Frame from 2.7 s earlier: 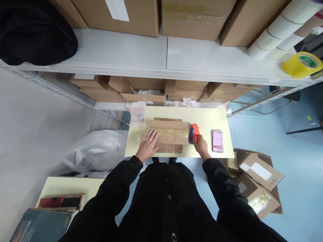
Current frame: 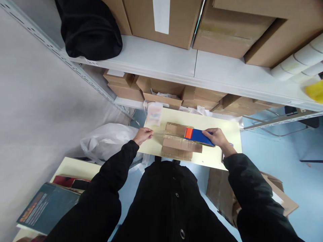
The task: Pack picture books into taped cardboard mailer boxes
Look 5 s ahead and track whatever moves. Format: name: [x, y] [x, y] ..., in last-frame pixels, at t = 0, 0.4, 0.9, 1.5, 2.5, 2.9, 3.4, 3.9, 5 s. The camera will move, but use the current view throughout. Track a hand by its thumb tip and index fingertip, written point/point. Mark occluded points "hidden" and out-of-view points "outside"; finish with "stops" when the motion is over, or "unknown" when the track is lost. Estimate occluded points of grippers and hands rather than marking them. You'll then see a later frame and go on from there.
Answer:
small cardboard mailer box: [179, 142] [179, 142] [179, 142] [183, 143] [186, 140] [185, 141] [183, 141] [184, 139] [187, 126]
blue and orange tape dispenser: [198, 136] [197, 136] [200, 137] [212, 138] [222, 145] [226, 142] [219, 144] [222, 148] [222, 148]
left hand: [157, 132]/[154, 134] [161, 134]/[159, 136] [162, 141]/[159, 130] [173, 149]/[173, 131] [171, 149]/[171, 131] [172, 149]/[166, 129] [166, 150]/[165, 134] [166, 145]/[168, 137] [169, 124]/[170, 122]
right hand: [202, 133]/[202, 137] [201, 133]/[201, 136] [202, 133]/[201, 136] [206, 134]/[205, 138] [211, 145]/[214, 148] [220, 150]/[219, 141] [208, 155]/[211, 143] [199, 150]/[203, 137] [206, 129]/[199, 127]

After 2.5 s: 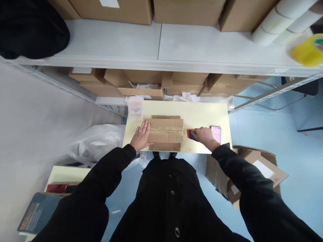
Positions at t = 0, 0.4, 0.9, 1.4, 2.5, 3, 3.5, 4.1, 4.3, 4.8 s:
small cardboard mailer box: [166, 133] [163, 135] [164, 134] [163, 132] [164, 119] [165, 117] [164, 136] [161, 144] [162, 139] [165, 133]
blue and orange tape dispenser: [194, 134] [201, 130] [195, 134] [193, 137] stops
left hand: [153, 144]/[149, 126] [153, 145]/[142, 125] [147, 147]/[145, 131] [146, 142]/[148, 132] [143, 120]/[148, 117] [150, 125]/[150, 118] [152, 136]/[149, 119] [156, 148]/[154, 147] [150, 150]/[147, 144] [154, 149]/[145, 128]
right hand: [193, 134]/[197, 136] [203, 137]/[202, 128] [193, 144]/[195, 132] [180, 142]/[183, 128] [184, 119]/[179, 117] [184, 128]/[179, 124] [184, 124]/[184, 128] [168, 148]/[170, 147] [176, 153]/[179, 139] [177, 149]/[189, 130]

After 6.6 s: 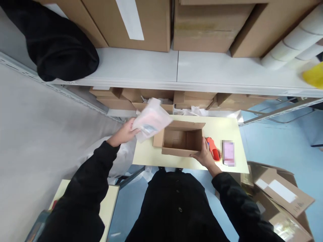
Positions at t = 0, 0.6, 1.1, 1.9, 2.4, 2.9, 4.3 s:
blue and orange tape dispenser: [212, 149] [212, 149] [212, 149] [212, 149] [212, 149] [212, 149] [185, 138]
picture book in white wrapping: [151, 120] [185, 141] [181, 139] [181, 139] [181, 139] hidden hidden
left hand: [141, 129]/[140, 123] [174, 139]/[178, 130] [167, 159]/[164, 134] [164, 144]/[166, 140] [164, 141]/[160, 130] [171, 145]/[173, 134] [170, 147]/[171, 137]
right hand: [191, 154]/[204, 137] [191, 154]/[203, 136] [205, 145]/[214, 136] [202, 151]/[199, 149] [198, 140]/[208, 122] [196, 147]/[196, 134] [187, 131]/[188, 134]

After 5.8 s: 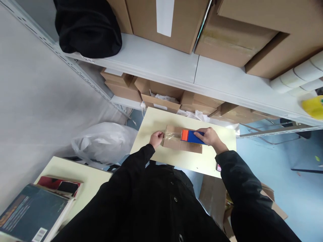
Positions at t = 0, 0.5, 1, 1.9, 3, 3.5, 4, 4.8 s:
small cardboard mailer box: [181, 141] [182, 141] [185, 141] [187, 139] [184, 139] [183, 139] [180, 141] [174, 145]
blue and orange tape dispenser: [193, 136] [194, 137] [197, 138] [217, 144] [214, 149] [207, 152] [212, 154] [211, 152]
left hand: [164, 135]/[164, 136] [160, 138]/[155, 129] [175, 151]/[176, 127] [172, 149]/[175, 128] [167, 148]/[162, 127] [166, 147]/[165, 134] [164, 138]/[163, 136] [165, 131]/[163, 125]
right hand: [195, 133]/[195, 134] [195, 133]/[195, 134] [194, 134]/[195, 135] [210, 141]/[215, 142] [213, 157]/[216, 148] [203, 160]/[205, 151] [198, 146]/[195, 143] [200, 156]/[204, 154]

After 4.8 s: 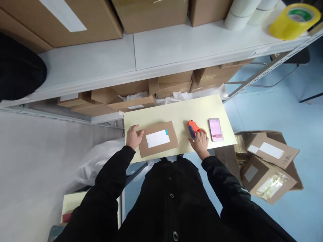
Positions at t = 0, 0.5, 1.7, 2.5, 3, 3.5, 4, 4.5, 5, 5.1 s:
small cardboard mailer box: [157, 139] [166, 139] [159, 143] [157, 142] [154, 143] [157, 141] [159, 140] [159, 133] [163, 134] [163, 134]
blue and orange tape dispenser: [195, 130] [197, 134] [198, 143] [193, 145] [192, 143] [190, 137] [198, 144] [184, 130] [188, 131] [191, 134]
left hand: [143, 131]/[140, 126] [185, 122]/[183, 122] [176, 129]/[177, 128] [176, 132]/[179, 128] [168, 139]/[170, 131] [162, 149]/[155, 126] [162, 147]/[153, 124] [161, 143]/[148, 124] [160, 142]/[173, 126] [160, 142]/[173, 126]
right hand: [189, 137]/[193, 133] [201, 141]/[200, 144] [196, 143]/[194, 150] [192, 144]/[191, 152] [192, 140]/[190, 148] [192, 132]/[191, 139] [201, 140]/[198, 145] [186, 125]/[183, 129] [190, 125]/[189, 130] [194, 129]/[192, 134]

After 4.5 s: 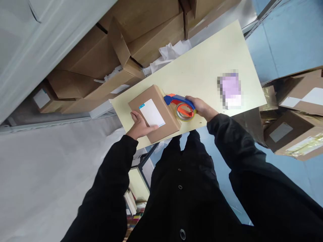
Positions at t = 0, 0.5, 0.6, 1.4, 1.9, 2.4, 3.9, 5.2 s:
small cardboard mailer box: [154, 114] [157, 116] [157, 117] [148, 128] [150, 130] [153, 122] [149, 122] [147, 132]
blue and orange tape dispenser: [181, 106] [188, 105] [194, 108] [174, 106] [178, 108] hidden hidden [195, 127]
left hand: [157, 128]/[134, 109] [155, 127]/[166, 102] [156, 127]/[167, 102] [155, 126]/[130, 114] [158, 129]/[156, 105] [159, 110]/[140, 95] [158, 127]/[144, 102] [154, 119]/[152, 108]
right hand: [185, 96]/[182, 103] [191, 95]/[190, 103] [197, 99]/[196, 107] [174, 95]/[175, 102] [180, 98]/[181, 105] unknown

